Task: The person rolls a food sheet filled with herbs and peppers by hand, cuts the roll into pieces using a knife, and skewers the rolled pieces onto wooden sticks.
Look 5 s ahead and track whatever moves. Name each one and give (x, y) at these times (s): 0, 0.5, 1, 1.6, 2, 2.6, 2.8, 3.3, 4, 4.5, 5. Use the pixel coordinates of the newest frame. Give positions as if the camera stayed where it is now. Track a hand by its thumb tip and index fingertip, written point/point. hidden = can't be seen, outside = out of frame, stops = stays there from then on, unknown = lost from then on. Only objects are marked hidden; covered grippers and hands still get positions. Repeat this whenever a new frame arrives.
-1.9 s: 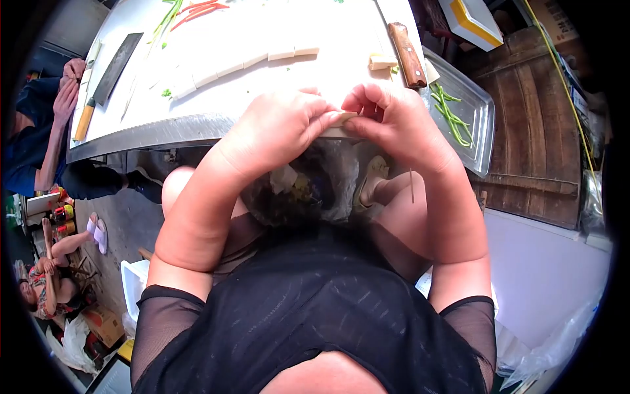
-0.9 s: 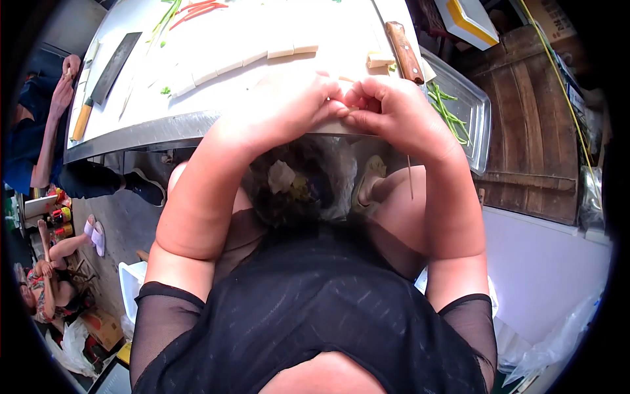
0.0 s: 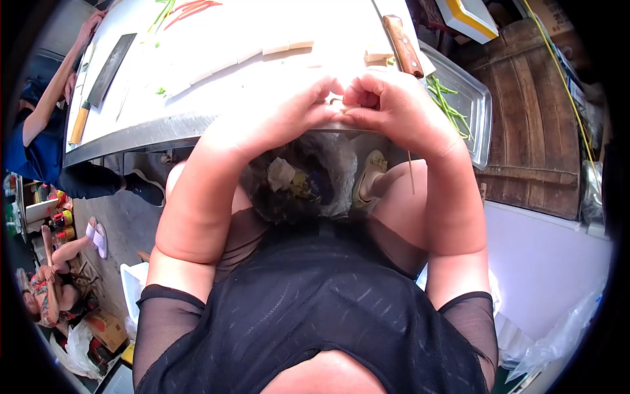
rolled tofu sheet piece: (378, 56) (378, 56) (378, 56) hidden hidden (378, 59) (386, 85) (380, 124) (375, 117) (351, 75) (374, 45)
rolled tofu sheet piece: (339, 104) (348, 85) (344, 93) (337, 74) (345, 57) (346, 66) (349, 63) (340, 57) (342, 61) (346, 66) (368, 38)
wooden skewer: (409, 161) (409, 161) (409, 161) (409, 161) (409, 161) (396, 106) (404, 127) (391, 139) (391, 136) (376, 112) (392, 104)
left hand: (336, 111)/(333, 92) (339, 86)/(332, 75) (336, 99)/(332, 76) (323, 82)/(324, 59) (335, 77)/(342, 66) (337, 72)/(335, 58) (345, 69)/(337, 57) (345, 64)/(337, 49) (342, 64)/(338, 51) (342, 59)/(345, 52) (253, 27)/(256, 9)
right hand: (350, 114)/(358, 102) (360, 84)/(361, 73) (353, 95)/(353, 86) (354, 81)/(342, 66) (339, 63)/(328, 44) (410, 149)/(411, 128) (423, 188)/(422, 168) (421, 218)/(420, 200) (422, 210)/(420, 191) (398, 165)/(396, 144) (409, 125)/(413, 112)

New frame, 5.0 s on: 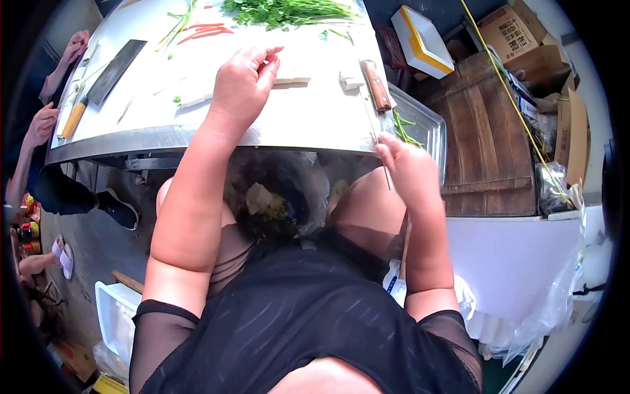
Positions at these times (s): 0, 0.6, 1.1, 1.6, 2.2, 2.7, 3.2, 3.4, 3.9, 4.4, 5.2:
rolled tofu sheet piece: (299, 76) (314, 57) (308, 88) (314, 112) (315, 118) (308, 132) (305, 134) (308, 131) (312, 130) (315, 123) (309, 131)
left hand: (276, 59)/(280, 45) (256, 74)/(261, 63) (299, 89)/(304, 79) (307, 117)/(308, 108) (310, 124)/(306, 115) (305, 141)/(308, 129) (302, 137)/(297, 127) (302, 139)/(297, 125) (307, 131)/(299, 123) (309, 128)/(303, 117) (308, 136)/(305, 124)
right hand: (382, 145)/(385, 136) (318, 56)/(320, 47) (324, 107)/(316, 98) (337, 113)/(328, 89) (334, 115)/(321, 86) (316, 138)/(315, 111) (317, 138)/(320, 134) (317, 134)/(319, 129) (315, 139)/(316, 126) (330, 131)/(328, 114) (317, 141)/(322, 132)

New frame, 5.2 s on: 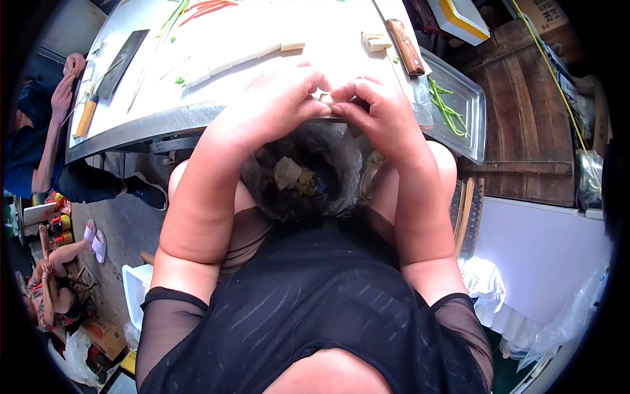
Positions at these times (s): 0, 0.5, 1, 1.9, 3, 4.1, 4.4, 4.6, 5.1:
rolled tofu sheet piece: (377, 44) (377, 44) (376, 44) (376, 43) (374, 113) (368, 42) hidden hidden hidden
rolled tofu sheet piece: (372, 37) (372, 37) (372, 37) (372, 36) (365, 104) (365, 35) hidden hidden hidden
rolled tofu sheet piece: (327, 99) (336, 82) (330, 63) (341, 61) (336, 58) (359, 28) hidden hidden hidden
rolled tofu sheet piece: (292, 43) (292, 43) (292, 43) (292, 43) (292, 43) (292, 43) (287, 40) (300, 26) (316, 27)
wooden skewer: (397, 79) (397, 79) (393, 75) (389, 72) (387, 123) (383, 66) hidden hidden hidden
left hand: (325, 105)/(321, 92) (330, 82)/(325, 68) (314, 62)/(318, 35) (341, 71)/(336, 53) (337, 61)/(327, 48) (255, 22)/outside (237, 35)/(234, 12) (236, 38)/(235, 17) (351, 102)/(345, 58)
right hand: (337, 110)/(342, 100) (344, 87)/(344, 73) (342, 70)/(338, 60) (397, 95)/(402, 83) (410, 163)/(406, 149) (391, 76)/(393, 69) (288, 39)/(288, 22) (298, 23)/(303, 14) (317, 14)/(322, 4)

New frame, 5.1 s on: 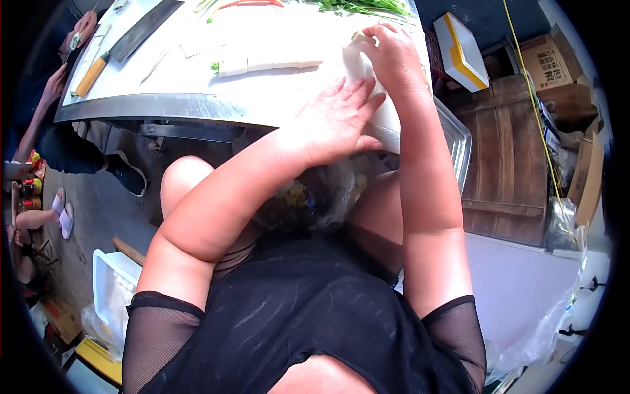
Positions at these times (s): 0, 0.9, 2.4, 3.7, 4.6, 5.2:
rolled tofu sheet piece: (358, 54) (354, 103) (352, 111) (354, 108) (356, 106) (356, 95)
left hand: (375, 132)/(379, 92) (343, 103)/(344, 93) (338, 116)/(339, 104) (341, 107)/(337, 98) (345, 91)/(344, 85) (435, 236)/(421, 235)
right hand: (360, 42)/(367, 34) (361, 109)/(357, 102) (355, 117)/(357, 89) (351, 115)/(355, 104) (358, 112)/(359, 104) (361, 100)/(361, 93)

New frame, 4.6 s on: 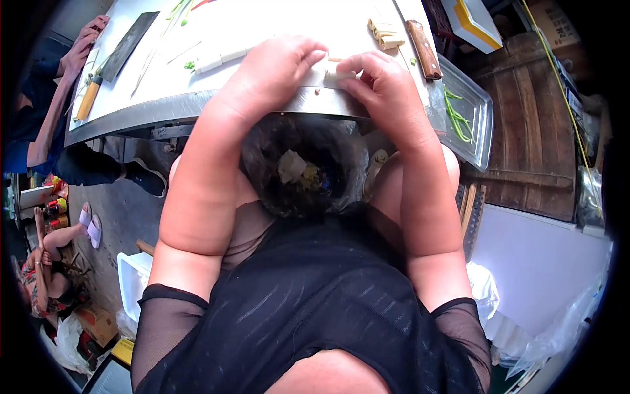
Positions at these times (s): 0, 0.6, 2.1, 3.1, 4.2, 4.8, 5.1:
rolled tofu sheet piece: (391, 42) (391, 42) hidden (389, 42) (374, 118) (361, 86) (382, 85)
rolled tofu sheet piece: (386, 34) (386, 34) hidden (384, 33) (367, 106) (355, 77) (371, 71)
rolled tofu sheet piece: (381, 27) (381, 27) hidden (380, 25) (360, 96) (348, 69) (364, 58)
rolled tofu sheet piece: (337, 75) (336, 64) (343, 46) (343, 50) (335, 49) (338, 57) (359, 44)
wooden skewer: (414, 83) hidden hidden (407, 70) (387, 125) (378, 103) (399, 105)
left hand: (324, 60)/(324, 55) (418, 228)/(403, 224) (339, 55)/(334, 41) (340, 61)/(333, 51) (338, 56)/(328, 43) (334, 52)/(333, 47) (329, 40)/(324, 26)
right hand: (345, 81)/(345, 72) (346, 67)/(346, 61) (353, 56)/(352, 50) (410, 81)/(421, 66) (406, 167)/(404, 152) (396, 133)/(394, 122) (406, 140)/(405, 125)

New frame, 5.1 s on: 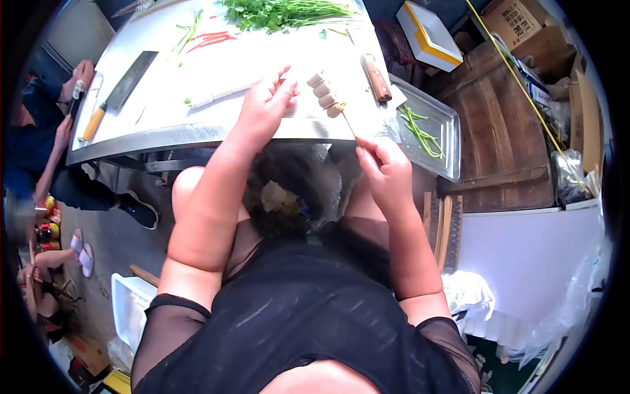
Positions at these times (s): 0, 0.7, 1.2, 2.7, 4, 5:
rolled tofu sheet piece: (335, 109) (269, 164) (293, 162) (237, 169) (245, 192) (281, 227)
rolled tofu sheet piece: (328, 100) (263, 151) (288, 153) (225, 161) (231, 180) (270, 214)
rolled tofu sheet piece: (321, 91) (261, 138) (284, 144) (214, 154) (218, 168) (256, 203)
rolled tofu sheet piece: (315, 80) (261, 123) hidden (201, 147) (203, 155) (227, 190)
wooden skewer: (346, 122) (284, 209) (309, 217) (280, 191) (275, 212) (300, 236)
wooden skewer: hidden hidden hidden (297, 214) (278, 202) (296, 224)
left hand: (292, 79)/(290, 68) (252, 122)/(268, 119) (301, 179)/(293, 129) (228, 156)/(227, 136) (184, 155)/(203, 124) (228, 186)/(247, 155)
right hand: (360, 151)/(357, 140) (436, 232)/(439, 231) (440, 238)/(440, 239) (340, 235)/(331, 219) (334, 238)/(323, 221) (333, 238)/(324, 226)

